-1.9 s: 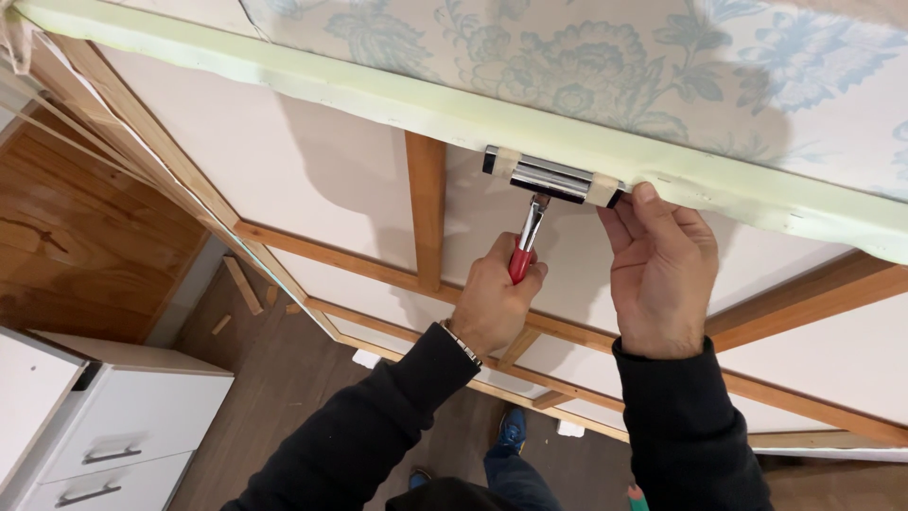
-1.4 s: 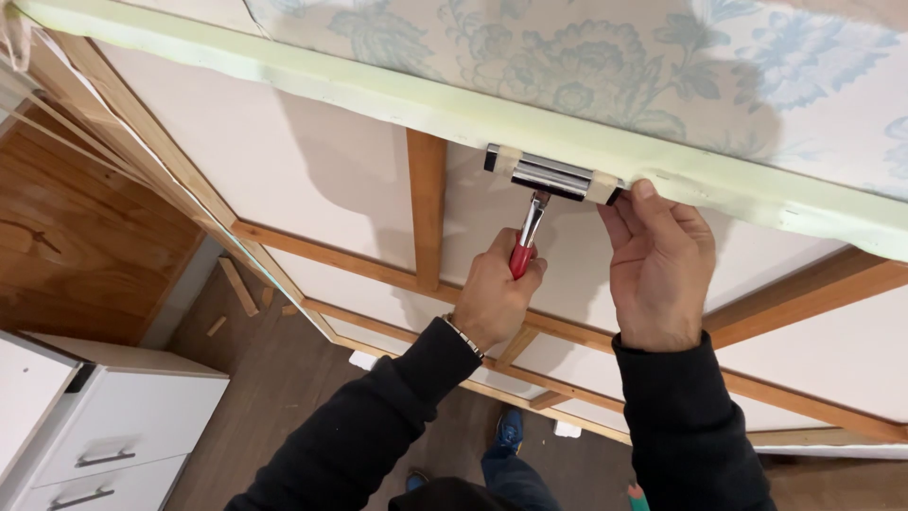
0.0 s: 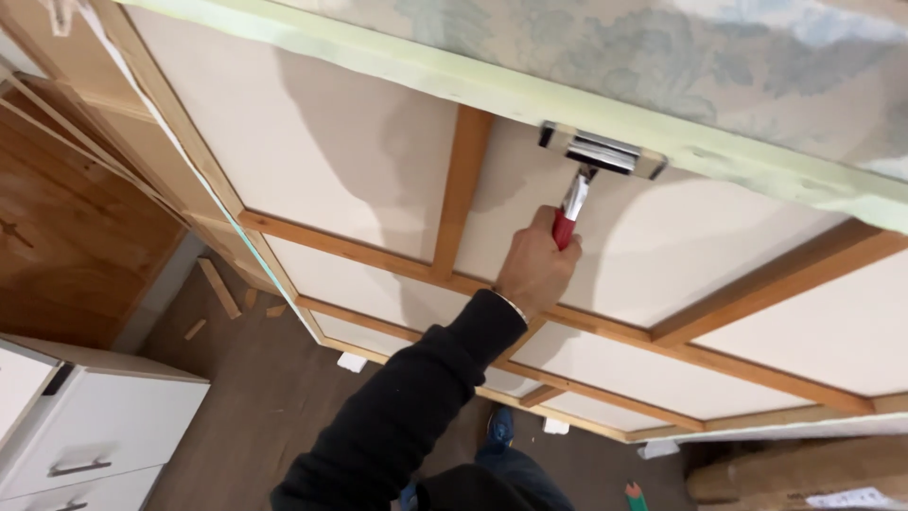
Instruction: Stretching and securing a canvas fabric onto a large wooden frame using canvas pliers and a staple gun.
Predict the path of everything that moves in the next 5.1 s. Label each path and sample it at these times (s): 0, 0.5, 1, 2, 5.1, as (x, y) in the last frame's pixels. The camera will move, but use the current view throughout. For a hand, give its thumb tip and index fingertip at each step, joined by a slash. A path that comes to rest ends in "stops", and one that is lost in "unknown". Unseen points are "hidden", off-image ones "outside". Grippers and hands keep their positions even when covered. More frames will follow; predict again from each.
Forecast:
red-handled canvas pliers: (580, 185) (584, 181) (599, 173) (607, 161) (530, 321)
orange and black staple gun: hidden hidden (732, 108) (703, 108) (701, 258)
left hand: (577, 236)/(561, 232) (576, 235)/(563, 223) (588, 231)/(573, 226) (588, 233)/(568, 224) (531, 373)/(528, 364)

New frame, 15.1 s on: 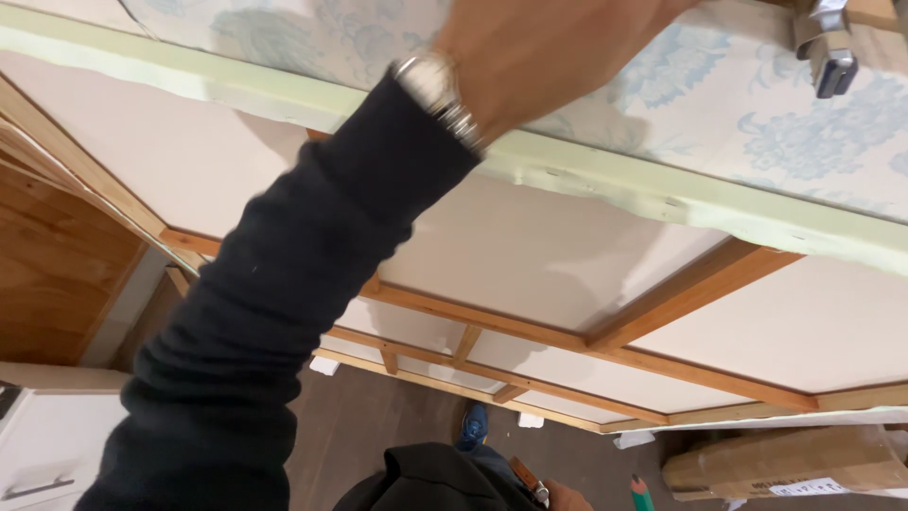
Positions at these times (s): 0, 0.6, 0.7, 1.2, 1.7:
orange and black staple gun: (531, 484) (558, 493) (565, 506) outside outside
large wooden frame with canvas: (468, 298) (436, 299) (434, 297) (434, 298) (429, 285)
right hand: (541, 495)/(539, 482) (549, 510)/(556, 484) outside/(558, 491) outside outside

